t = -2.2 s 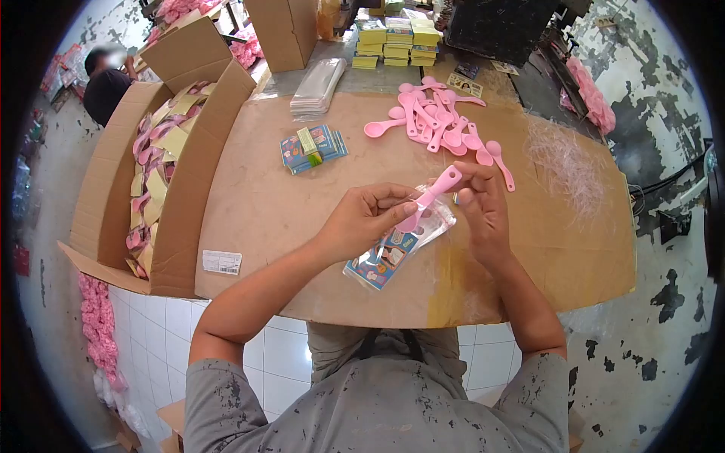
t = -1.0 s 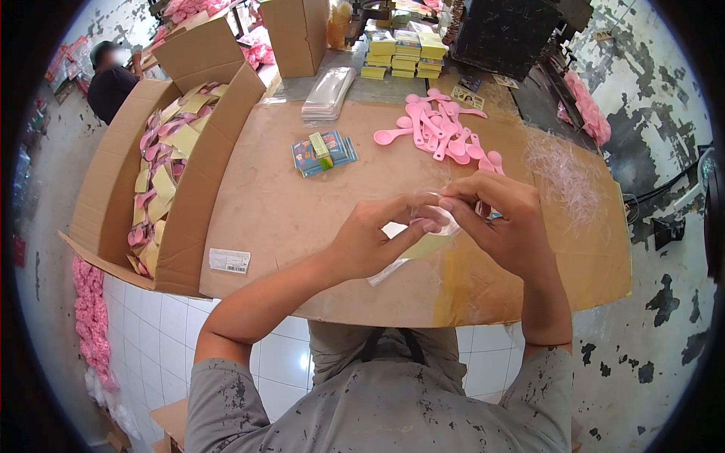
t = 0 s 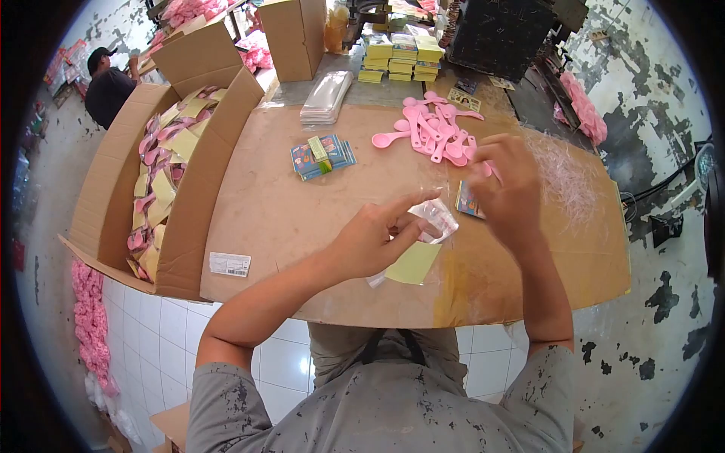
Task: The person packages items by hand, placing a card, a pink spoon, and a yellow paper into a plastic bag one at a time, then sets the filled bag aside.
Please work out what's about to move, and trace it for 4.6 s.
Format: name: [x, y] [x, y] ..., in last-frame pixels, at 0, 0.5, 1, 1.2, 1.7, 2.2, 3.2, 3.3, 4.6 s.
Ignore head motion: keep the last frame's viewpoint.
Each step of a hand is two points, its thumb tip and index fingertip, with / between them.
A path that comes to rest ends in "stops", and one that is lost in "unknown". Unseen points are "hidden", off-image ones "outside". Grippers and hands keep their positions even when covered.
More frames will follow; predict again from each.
clear plastic bag: [415, 249] [417, 239] [420, 227] [421, 228] [429, 235] [426, 237] [397, 170] [329, 96] hidden
blue picture card with yellow back: [413, 262] [416, 250] [420, 232] [420, 233] [429, 238] [426, 239] [401, 172] [331, 97] hidden
pink plastic spoon: hidden hidden [424, 205] [424, 205] hidden hidden [411, 207] [370, 114] hidden
clear plastic bag: hidden hidden hidden hidden hidden hidden [406, 238] [406, 238] [392, 227]
blue picture card with yellow back: [469, 200] [469, 200] [469, 200] [469, 200] [469, 200] [469, 200] [469, 200] [469, 200] [444, 229]
left hand: [420, 228]/[429, 196] [419, 209]/[428, 183] [413, 197]/[422, 189] [416, 204]/[421, 194] [410, 211]/[420, 204] [415, 214]/[421, 200] [370, 169]/[373, 155] [322, 133]/[324, 117] [402, 197]/[404, 190]
right hand: [474, 173]/[477, 165] [590, 186]/[596, 170] [439, 213]/[432, 196] [440, 209]/[434, 199] [451, 207]/[444, 199] [449, 208]/[443, 201] [464, 193]/[464, 161] [471, 188]/[471, 160] [442, 227]/[440, 219]

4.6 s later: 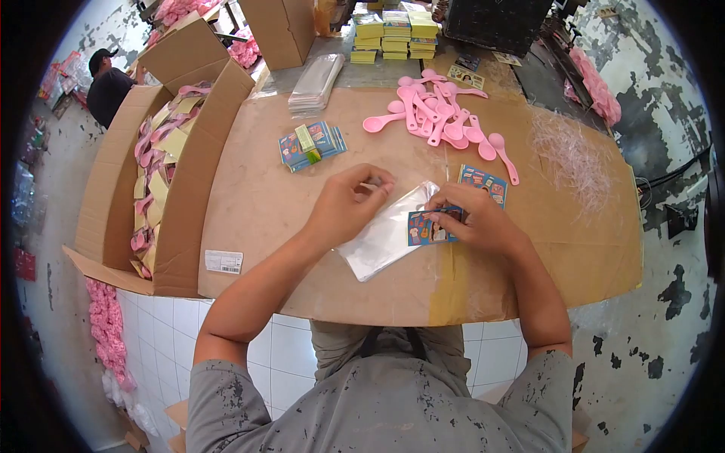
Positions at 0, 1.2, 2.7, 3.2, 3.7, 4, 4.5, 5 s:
clear plastic bag: [379, 221] [400, 230] [398, 257] [416, 238] [389, 251] [388, 259] [392, 262] [396, 246]
blue picture card with yellow back: [432, 226] [430, 207] [386, 273] [413, 255] [383, 268] [383, 272] [387, 278] [390, 263]
pink plastic spoon: [504, 157] [504, 157] [395, 256] [435, 232] [410, 265] [396, 282] [377, 304] [389, 289]
left hand: [392, 187]/[394, 178] [411, 219]/[413, 212] [419, 230]/[431, 227] [407, 231]/[427, 205] [409, 221]/[415, 188] [407, 230]/[410, 186] [414, 237]/[418, 189] [412, 228]/[422, 193]
right hand: [438, 219]/[436, 209] [439, 197]/[437, 182] [455, 218]/[397, 181] [444, 206]/[446, 201] [426, 187]/[421, 173] [405, 198]/[407, 181] [425, 204]/[427, 193] [524, 168]/[524, 168]

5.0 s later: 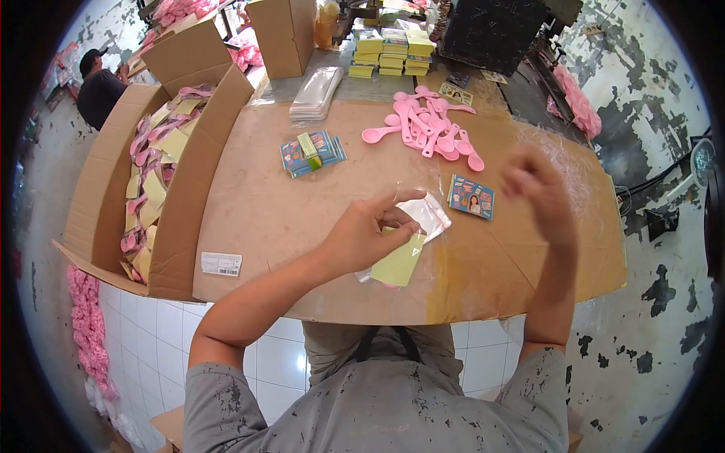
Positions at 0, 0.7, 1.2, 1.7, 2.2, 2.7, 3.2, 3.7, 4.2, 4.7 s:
clear plastic bag: [400, 245] [408, 231] [415, 221] [416, 229] [413, 214] [226, 88] hidden hidden hidden hidden
blue picture card with yellow back: [398, 258] [408, 238] [415, 226] [416, 229] [413, 215] [223, 89] hidden hidden hidden hidden
pink plastic spoon: [398, 282] [413, 262] [418, 249] [421, 254] [418, 241] [262, 60] hidden hidden hidden hidden
clear plastic bag: hidden hidden [381, 250] [381, 250] [381, 250] [381, 250] [404, 233] [387, 218] [402, 217] [404, 222]
blue picture card with yellow back: [471, 197] [471, 197] [471, 197] [471, 197] [471, 197] [471, 197] [486, 187] [453, 202] [477, 162] [444, 189]
left hand: [414, 229]/[422, 197] [409, 205]/[413, 200] [400, 200]/[404, 192] [397, 204]/[404, 199] [401, 194]/[402, 183] [237, 120]/[251, 95] [400, 215]/[396, 198] [387, 183]/[386, 170] [401, 199]/[395, 173] [410, 215]/[412, 182]
right hand: [513, 174]/[513, 174] [441, 223]/[434, 196] [435, 201]/[430, 197] [441, 207]/[432, 199] [432, 216]/[424, 199] [476, 174]/[474, 162] [484, 194]/[486, 182] [447, 210]/[441, 201] [461, 184]/[460, 164] [440, 195]/[441, 183]

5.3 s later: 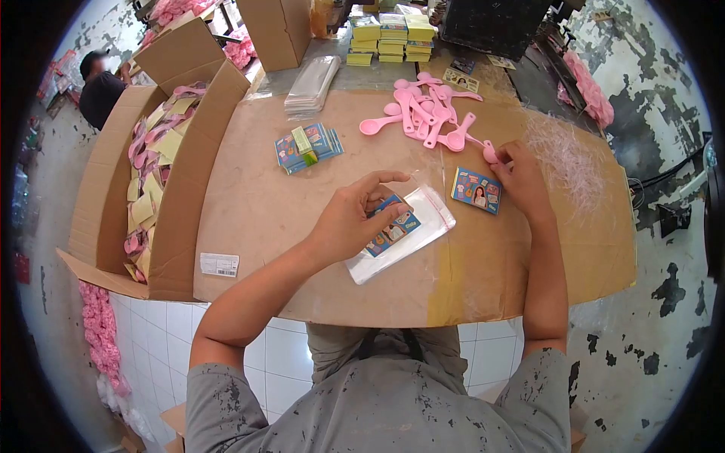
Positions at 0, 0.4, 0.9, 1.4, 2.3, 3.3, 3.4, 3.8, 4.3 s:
clear plastic bag: [392, 221] [395, 227] [398, 235] [396, 241] [387, 266] [407, 231] [402, 230] [359, 255] [371, 246]
blue picture card with yellow back: [390, 225] [392, 232] [398, 236] [389, 253] [378, 292] [357, 283] [354, 282] [342, 277] [362, 263]
pink plastic spoon: [483, 147] [498, 146] [446, 186] [417, 208] [394, 285] [437, 230] [431, 235] [388, 260] [351, 281]
left hand: [402, 210]/[406, 182] [406, 213]/[412, 190] [413, 219]/[419, 197] [410, 212]/[416, 201] [418, 236]/[418, 208] [417, 237]/[423, 182] [423, 248]/[424, 187] [404, 220]/[404, 179] [404, 221]/[408, 181]
right hand: [494, 164]/[498, 156] [501, 156]/[505, 140] [451, 182]/[463, 142] [442, 194]/[442, 166] [440, 199]/[427, 185] [445, 202]/[445, 192] [435, 205]/[434, 194] [412, 186]/[407, 176] [468, 148]/[475, 144]

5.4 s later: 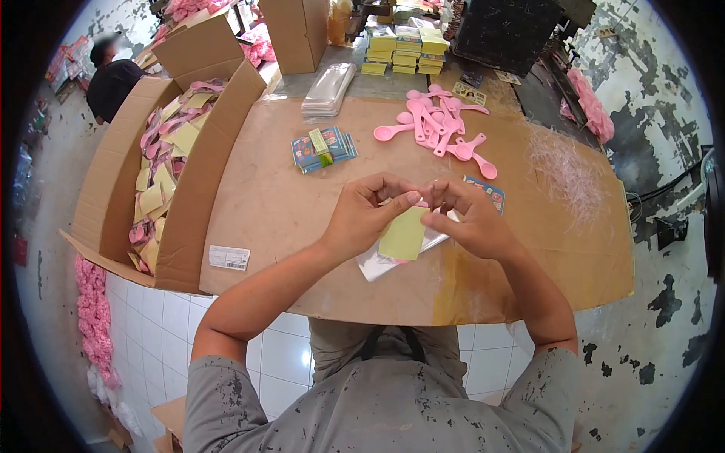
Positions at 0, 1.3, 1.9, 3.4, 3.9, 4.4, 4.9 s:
clear plastic bag: [404, 228] [421, 215] [285, 117] hidden hidden hidden hidden
blue picture card with yellow back: [403, 233] [421, 216] [289, 117] hidden hidden hidden hidden
pink plastic spoon: [400, 259] [420, 246] [324, 144] hidden hidden hidden hidden
left hand: [413, 198]/[415, 192] [404, 192]/[405, 178] [259, 134]/[265, 124] [193, 112]/[181, 92] [184, 145]/[173, 133] [177, 172]/[156, 176] [180, 135]/[157, 109]
right hand: [429, 214]/[424, 201] [438, 218]/[432, 191] outside [579, 380]/[570, 369] [588, 366]/[603, 350] [508, 303]/[516, 297] [522, 253]/[525, 234]

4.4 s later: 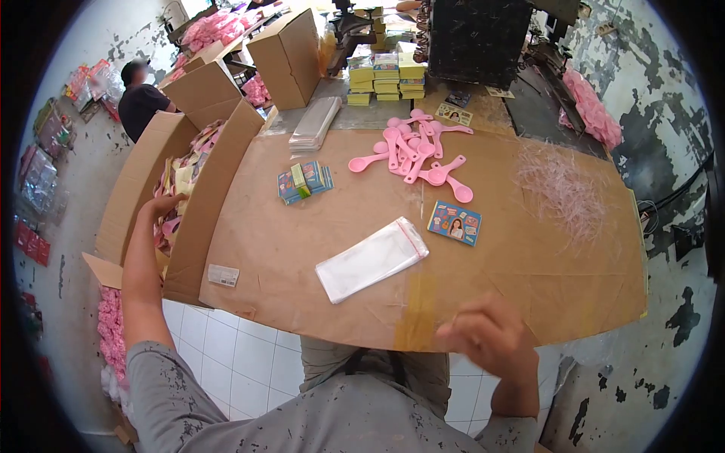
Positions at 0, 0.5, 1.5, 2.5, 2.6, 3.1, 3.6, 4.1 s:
clear plastic bag: [372, 259] [372, 259] [369, 256] [355, 231] [361, 236] [364, 246] stops
blue picture card with yellow back: [454, 223] [454, 223] [438, 215] [412, 218] [419, 216] [414, 228] [420, 212] [422, 208]
left hand: [187, 200]/[171, 202] [186, 169]/[167, 147] [371, 237]/[371, 227] [352, 204]/[362, 203] [359, 212]/[370, 206] [369, 223]/[377, 213] [370, 229]/[376, 214] [370, 231]/[376, 214]
right hand: [449, 334]/[456, 329] [485, 281]/[488, 260] [437, 226]/[440, 214] [429, 229]/[419, 219] [430, 224]/[424, 206] [425, 228]/[420, 210] [432, 214]/[433, 194] [436, 209]/[437, 189]

